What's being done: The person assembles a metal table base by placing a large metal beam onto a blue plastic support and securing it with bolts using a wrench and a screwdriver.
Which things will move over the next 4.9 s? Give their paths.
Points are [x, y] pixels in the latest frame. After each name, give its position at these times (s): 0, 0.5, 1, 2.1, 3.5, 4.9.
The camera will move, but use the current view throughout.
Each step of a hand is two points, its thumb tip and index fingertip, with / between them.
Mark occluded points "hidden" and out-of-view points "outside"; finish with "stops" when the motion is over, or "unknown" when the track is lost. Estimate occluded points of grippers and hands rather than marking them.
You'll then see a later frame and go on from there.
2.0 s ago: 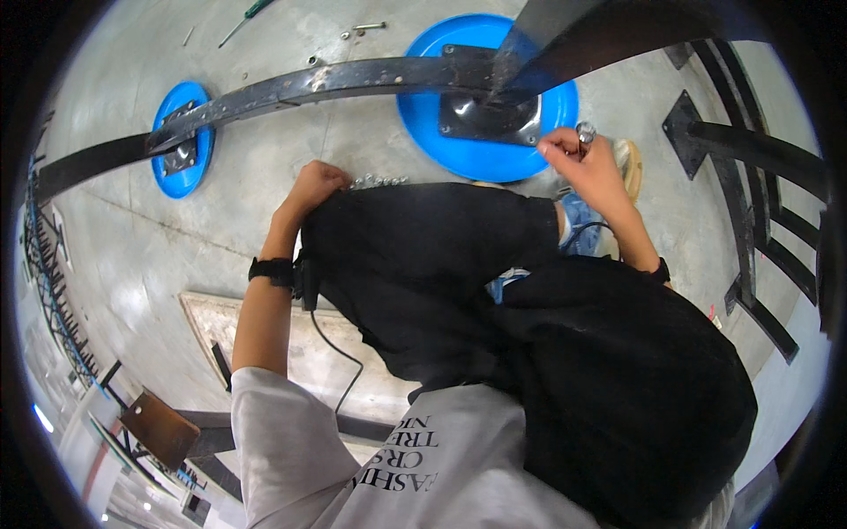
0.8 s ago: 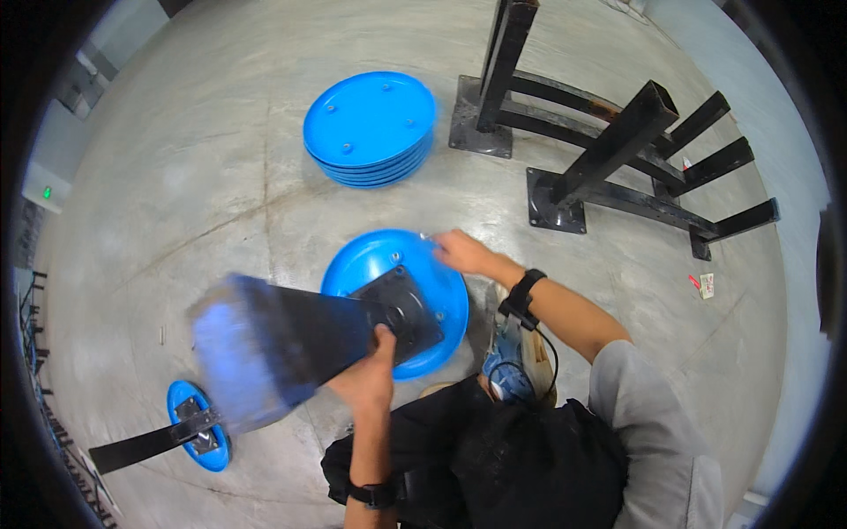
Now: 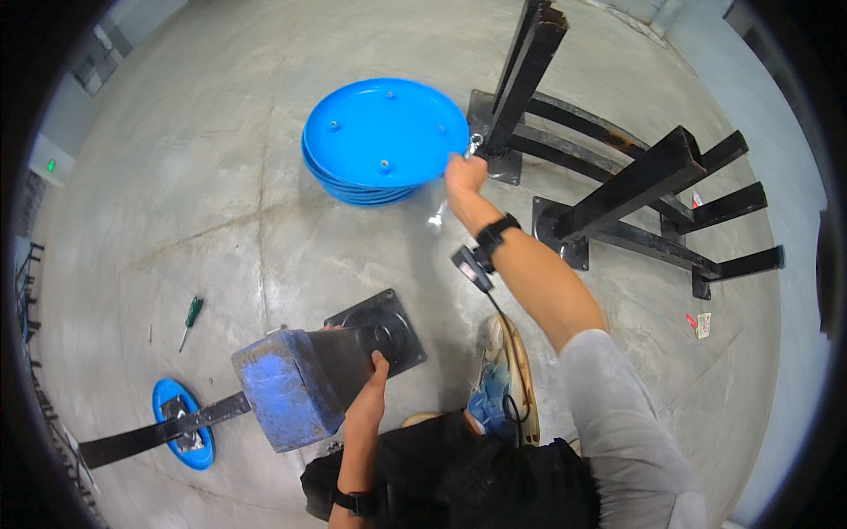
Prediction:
black metal beam frame with two posts: [278, 386] [281, 385] [280, 385] [291, 369] [365, 343] [485, 318]
round blue plastic disc: [386, 132] [378, 128] [349, 171] stops
round blue plastic disc: [183, 423] [186, 419] [186, 419] [189, 428] [178, 391] [352, 334]
silver wrench: [464, 161] [444, 153] hidden [462, 310] hidden [713, 284]
left hand: [375, 353]/[342, 334] [391, 346]/[379, 340] [369, 384]/[311, 347] [125, 429]/[126, 436] [66, 346]/[52, 341] [318, 343]/[284, 345]
right hand: [459, 154]/[458, 165] [429, 141]/[440, 155] [431, 299]/[423, 250] [436, 276]/[442, 238] [759, 197]/[760, 179] [728, 253]/[727, 247]

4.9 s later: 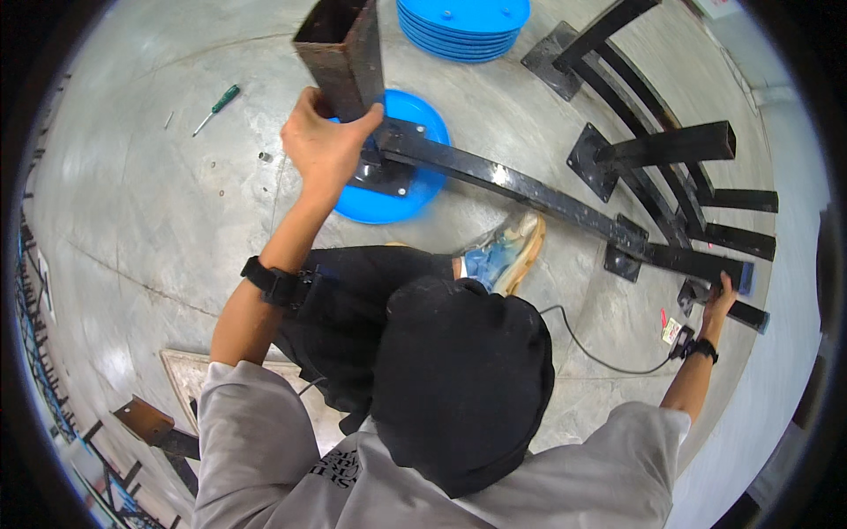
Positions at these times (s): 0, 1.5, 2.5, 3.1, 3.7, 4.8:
black metal beam frame with two posts: [510, 183] [532, 184] stops
round blue plastic disc: [384, 156] [391, 173] stops
silver wrench: [701, 296] [448, 224] [375, 224] [378, 228] [376, 220] [379, 220]
left hand: [379, 107]/[344, 105] [352, 249]/[349, 236] [354, 231]/[351, 215] [448, 281]/[450, 245] [371, 265]/[361, 233] [367, 236]/[355, 203]
right hand: [725, 277]/[726, 274] [448, 237]/[458, 239] [371, 218]/[368, 224] [380, 229]/[376, 235] [384, 229]/[383, 242] [379, 224]/[387, 241]

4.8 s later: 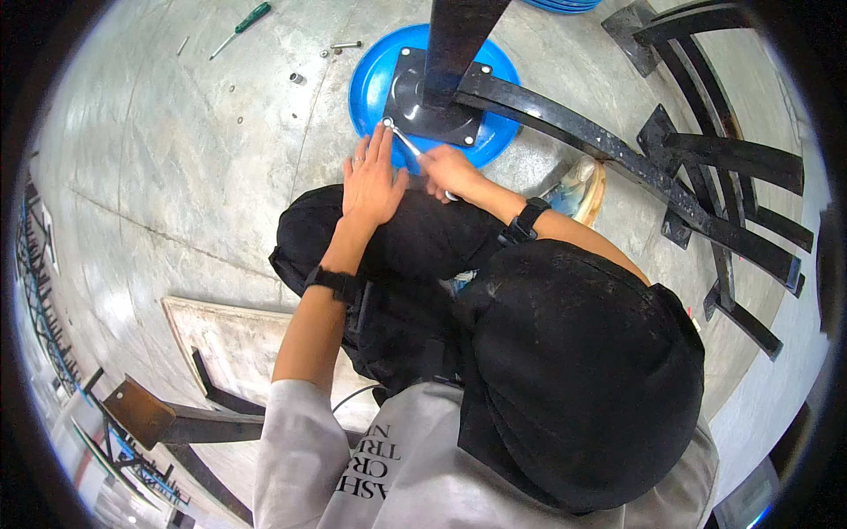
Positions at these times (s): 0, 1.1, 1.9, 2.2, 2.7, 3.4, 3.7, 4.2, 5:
right hand: [416, 158]/[423, 178] [436, 187]/[440, 171] [449, 195]/[476, 138] [449, 195]/[475, 140] [451, 196]/[474, 142] [468, 203]/[478, 134] [466, 198]/[470, 129] [463, 190]/[467, 119] [470, 184]/[468, 118]

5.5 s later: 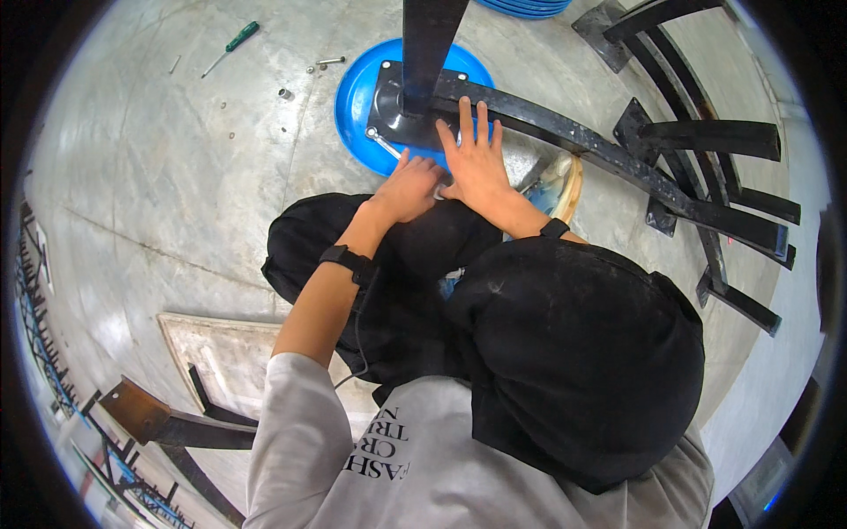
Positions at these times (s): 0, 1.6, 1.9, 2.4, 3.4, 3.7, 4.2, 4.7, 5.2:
black metal beam frame with two posts: [572, 135] [591, 146] [591, 145] [586, 143] [582, 137] [580, 138] [571, 133] stops
silver wrench: [396, 156] [389, 153] [390, 153] [390, 150] [388, 142] [388, 140] [386, 145] [406, 154] [395, 157]
left hand: [430, 195]/[443, 177] [435, 177]/[464, 133] [435, 181]/[477, 134] [430, 165]/[465, 126] [426, 161]/[463, 126] [429, 160]/[454, 136] [430, 168]/[455, 137] [389, 169]/[378, 130] [359, 145]/[362, 161]
right hand: [448, 188]/[444, 124] [468, 150]/[477, 80] [457, 158]/[477, 81] [463, 173]/[471, 96] [468, 161]/[472, 87] [465, 159]/[472, 89] [458, 157]/[469, 98] [411, 164]/[409, 177] [402, 167]/[400, 180]

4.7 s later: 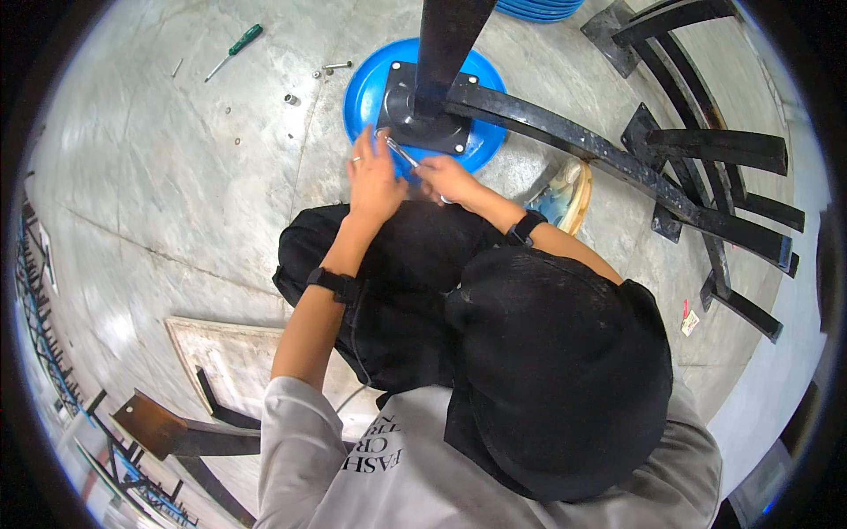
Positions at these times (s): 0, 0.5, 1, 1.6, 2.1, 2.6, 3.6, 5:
silver wrench: [410, 160] [400, 162] [471, 173] [470, 180] [467, 176] [472, 176] [471, 161] [506, 175]
left hand: [394, 175]/[382, 136] [363, 150]/[366, 166] [370, 156]/[368, 167] [369, 154]/[359, 149] [366, 156]/[331, 145] [446, 176]/[446, 172] [451, 182]/[445, 176] [508, 232]/[508, 230]
right hand: [416, 170]/[414, 183] [407, 173]/[405, 185] [477, 187]/[471, 196] [473, 190]/[476, 204] [477, 197]/[482, 195] [470, 190]/[474, 198] [484, 180]/[490, 177] [518, 184]/[528, 195]

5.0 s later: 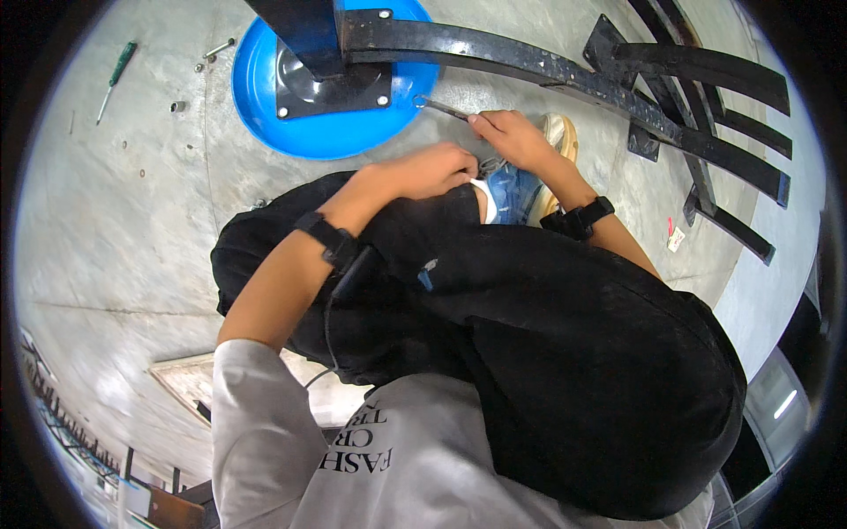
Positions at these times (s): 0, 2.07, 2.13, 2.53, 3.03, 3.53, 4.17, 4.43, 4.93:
silver wrench: [455, 114] [414, 111] [415, 111] [414, 116] [418, 121] [422, 111] [419, 119] [420, 115] [422, 95]
left hand: [469, 182]/[468, 179] [292, 137]/[265, 123] stops
right hand: [472, 123]/[485, 132] [424, 114]/[438, 130] [426, 117]/[438, 133] [425, 126]/[436, 148] [433, 135]/[434, 151] [440, 123]/[457, 145] [437, 128]/[458, 151] [437, 125]/[456, 150] [444, 97]/[476, 105]

